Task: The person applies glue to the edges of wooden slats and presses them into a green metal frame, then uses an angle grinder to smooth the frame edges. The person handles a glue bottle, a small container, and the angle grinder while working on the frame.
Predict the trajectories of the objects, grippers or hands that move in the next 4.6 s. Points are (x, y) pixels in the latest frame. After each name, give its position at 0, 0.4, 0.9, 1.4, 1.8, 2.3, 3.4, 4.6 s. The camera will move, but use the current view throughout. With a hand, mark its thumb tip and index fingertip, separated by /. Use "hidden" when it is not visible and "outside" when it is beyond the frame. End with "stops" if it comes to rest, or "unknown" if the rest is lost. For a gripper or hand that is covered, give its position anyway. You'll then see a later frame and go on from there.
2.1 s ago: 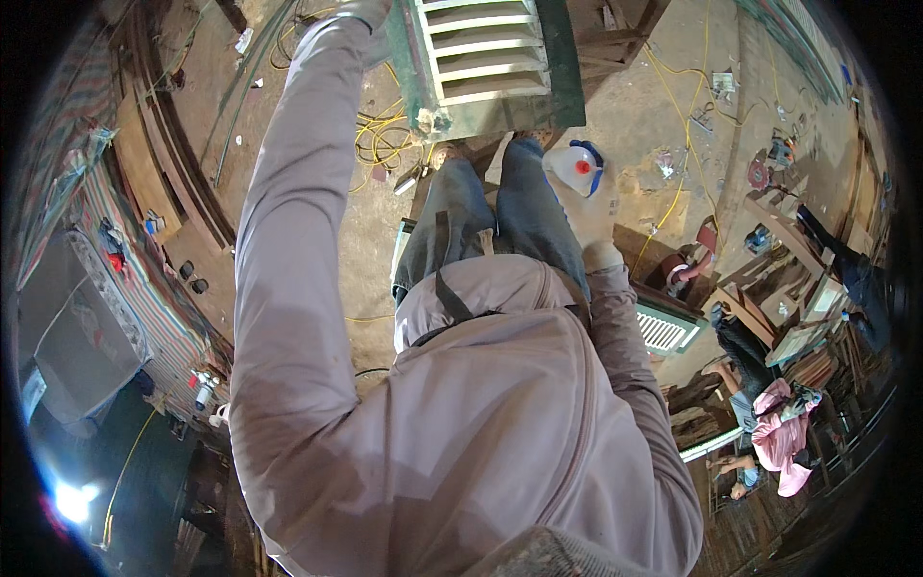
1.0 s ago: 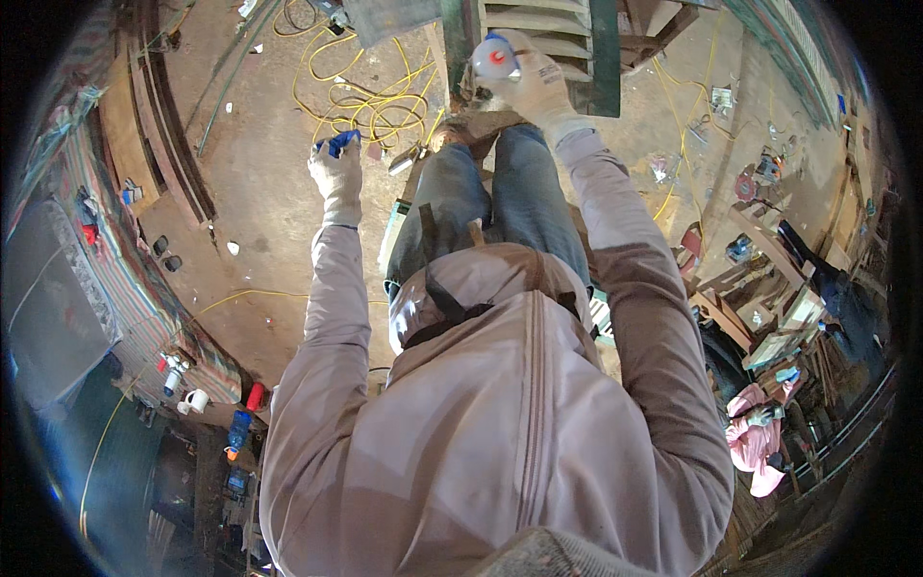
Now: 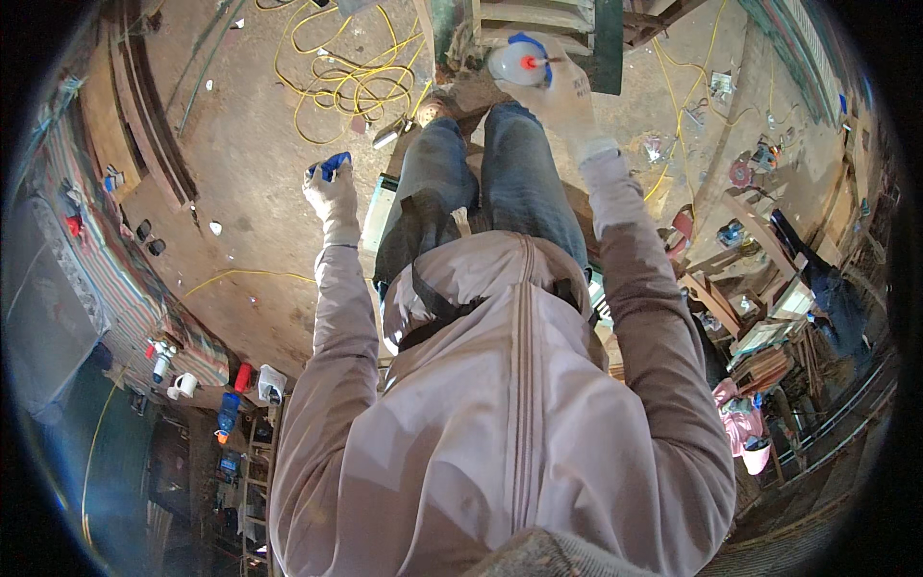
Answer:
white glue bottle with red nozzle: (518, 63) (575, 89) (586, 113) (575, 111) (559, 107) (528, 102) (526, 100) (518, 136)
left hand: (348, 160)/(339, 161) (419, 79)/(398, 69) (457, 56)/(416, 17) (452, 39)/outside (450, 50)/outside (390, 7)/outside (361, 154)/(357, 157) (361, 157)/(363, 152)
right hand: (502, 82)/(526, 41) (550, 100)/(587, 69) (563, 119)/(599, 91) (550, 119)/(583, 90) (535, 122)/(569, 83) (515, 120)/(543, 84) (513, 117)/(538, 86) (506, 159)/(527, 113)

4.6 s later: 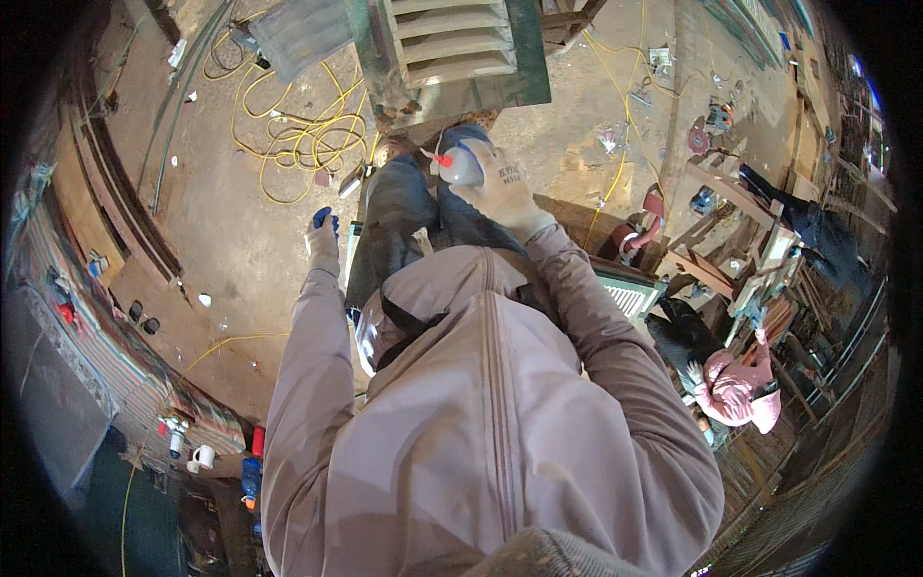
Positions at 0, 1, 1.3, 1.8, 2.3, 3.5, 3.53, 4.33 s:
white glue bottle with red nozzle: (460, 164) (558, 202) (560, 195) (557, 200) (556, 199) (551, 192) (552, 191) (552, 172)
left hand: (327, 211)/(328, 206) outside outside (499, 110)/(493, 92) (491, 98)/(474, 45) (501, 130)/(506, 77) (498, 133)/(505, 81) (480, 137)/(499, 99)
right hand: (454, 188)/(464, 141) (542, 212)/(569, 188) (544, 204)/(572, 182) (543, 209)/(569, 188) (542, 208)/(568, 187) (537, 203)/(563, 181) (538, 202)/(563, 179) (537, 183)/(564, 158)

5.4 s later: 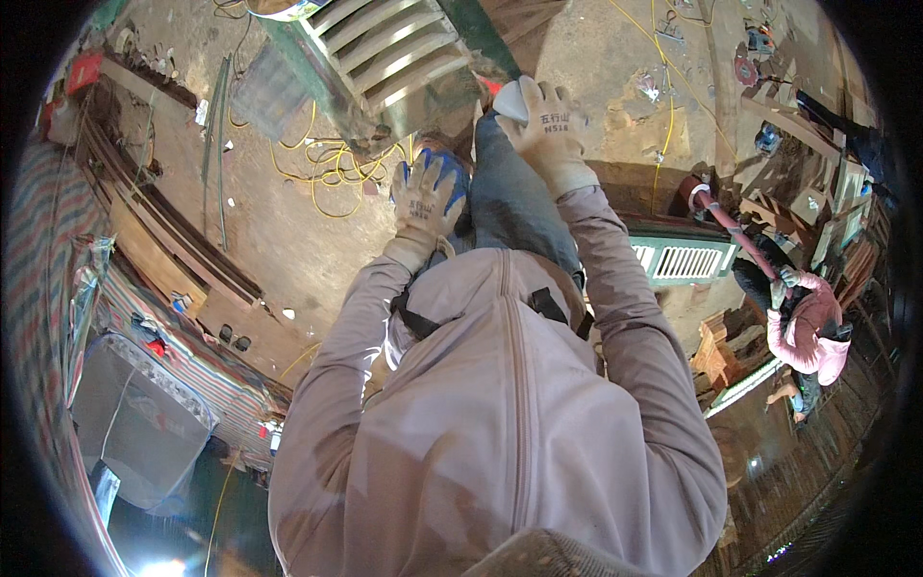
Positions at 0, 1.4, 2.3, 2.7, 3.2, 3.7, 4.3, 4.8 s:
white glue bottle with red nozzle: (511, 101) (528, 97) (478, 70) (394, 54) (329, 13) (330, 6) (224, 61) (152, 13)
round metal tin of sawdust filler: (284, 6) (284, 6) (284, 6) (284, 6) outside outside (201, 2) hidden
left hand: (460, 202)/(452, 173) (428, 205)/(413, 187) (391, 270)/(382, 263) (400, 287)/(397, 280) (337, 304)/(339, 298) (301, 285)/(306, 281) (181, 140)/(190, 134) outside
right hand: (504, 119)/(523, 85) (504, 111)/(533, 74) (463, 90)/(469, 43) (394, 77)/(389, 25) (321, 44)/outside (319, 36)/outside (227, 80)/(222, 37) (151, 24)/outside

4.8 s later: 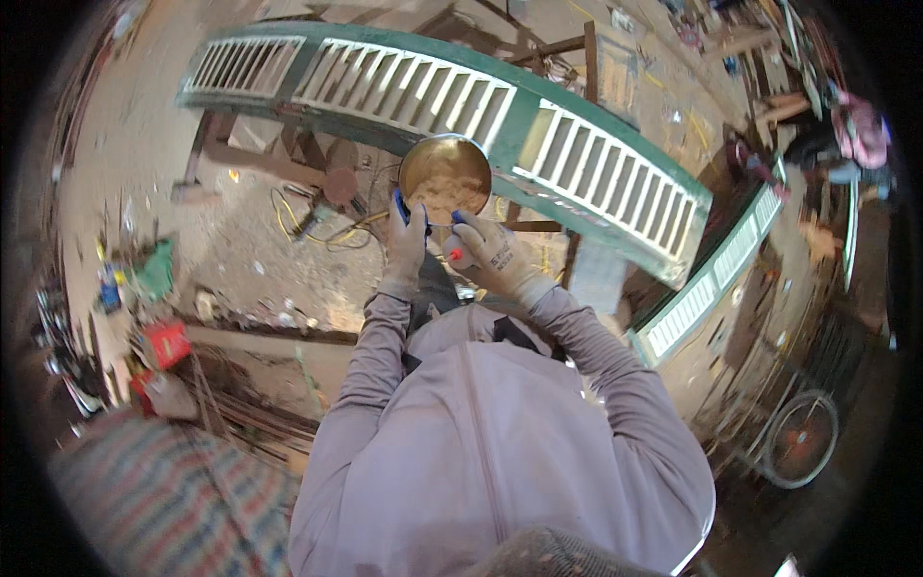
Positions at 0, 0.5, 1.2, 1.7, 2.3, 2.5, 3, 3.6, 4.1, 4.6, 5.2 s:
white glue bottle with red nozzle: (459, 251) (457, 222) (547, 250) (531, 278) (564, 272) (559, 267) (546, 268) (537, 263) (539, 263) (540, 255) (534, 241)
round metal tin of sawdust filler: (446, 177) (348, 100) stops
left hand: (417, 202)/(400, 188) (324, 115)/(309, 100) (343, 120)/(337, 108) (415, 129)/(408, 118) (491, 172)/(469, 145) (490, 163)/(466, 135) (477, 191)/(492, 159) (476, 201)/(486, 160) (463, 166)/(497, 152) (478, 181)/(502, 170) (490, 192)/(513, 173)
right hand: (457, 264)/(457, 227) (432, 236)/(466, 202) (525, 249)/(564, 240) (511, 275)/(550, 268) (546, 271)/(580, 261) (540, 268)/(575, 256) (526, 267)/(564, 256) (517, 261)/(555, 251) (513, 258)/(546, 248) (520, 253)/(556, 244) (512, 237)/(547, 230)

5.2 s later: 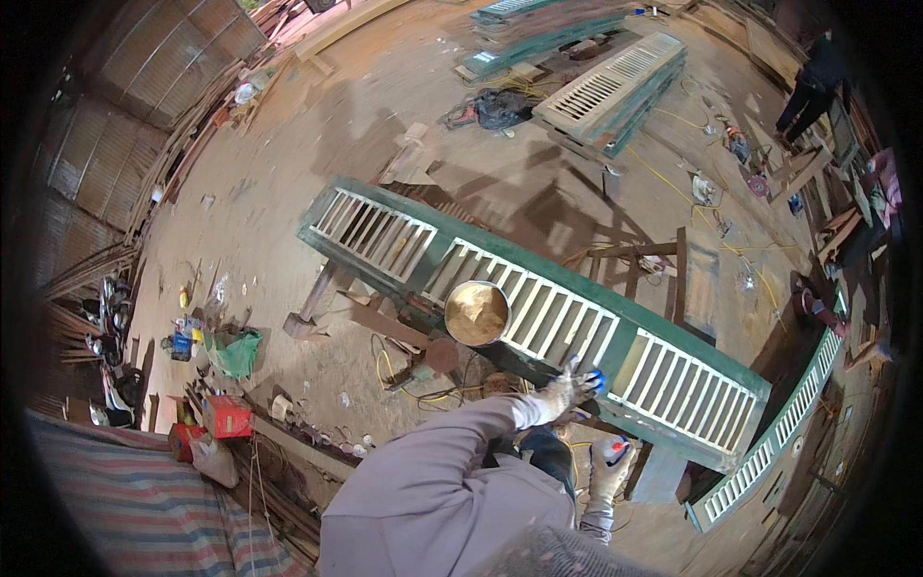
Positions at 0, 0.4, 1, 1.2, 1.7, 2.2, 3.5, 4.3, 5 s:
white glue bottle with red nozzle: (613, 450) (608, 436) (591, 427) (592, 424) (593, 423) (590, 411) (601, 389) (593, 460) (606, 462)
left hand: (583, 402)/(604, 388) (534, 414)/(551, 384) (515, 417)/(527, 379) (516, 417)/(527, 377) (515, 417)/(527, 378) (517, 417)/(527, 377) (492, 347)/(489, 326) (465, 320)/(461, 312) (457, 318)/(448, 306)
right hand: (596, 447)/(626, 439) (589, 436)/(610, 432) (579, 431)/(609, 424) (580, 427)/(608, 420) (581, 425)/(611, 417) (578, 414)/(604, 407) (584, 390)/(616, 381) (576, 460)/(607, 454) (590, 460)/(617, 456)

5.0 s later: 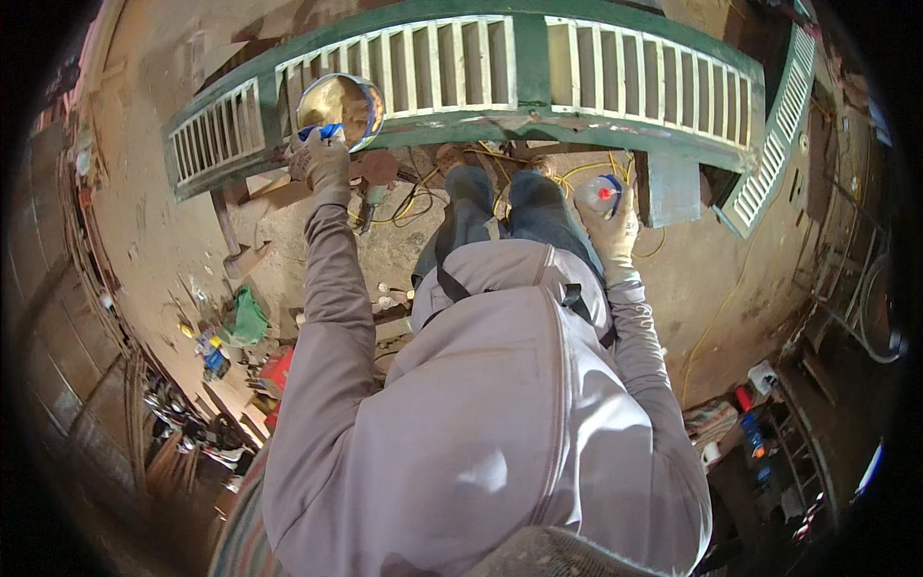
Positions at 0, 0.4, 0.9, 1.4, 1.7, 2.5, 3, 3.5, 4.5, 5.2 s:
white glue bottle with red nozzle: (598, 195) (584, 178) (566, 177) (560, 187) (547, 190) (517, 174) (465, 167) (380, 239) (184, 308) (112, 245)
round metal tin of sawdust filler: (340, 113) (344, 111) (350, 108) (356, 106) (361, 103) (369, 110) (382, 262) (349, 303) (213, 329) (134, 261)
left hand: (335, 134)/(318, 131) (356, 131)/(340, 135) (365, 126)/(346, 129) (365, 123)/(351, 125) (364, 116)/(354, 122) (364, 124)/(358, 129) (374, 268)/(365, 270) (345, 311)/(343, 310) (212, 334)/(214, 332) (132, 263)/(135, 262)
right hand: (577, 199)/(609, 182) (563, 187)/(597, 164) (545, 186)/(572, 155) (537, 198)/(574, 163) (529, 202)/(559, 165) (501, 193)/(523, 151) (461, 190)/(455, 152) (381, 257)/(370, 223) (189, 315)/(181, 305) (115, 254)/(111, 241)

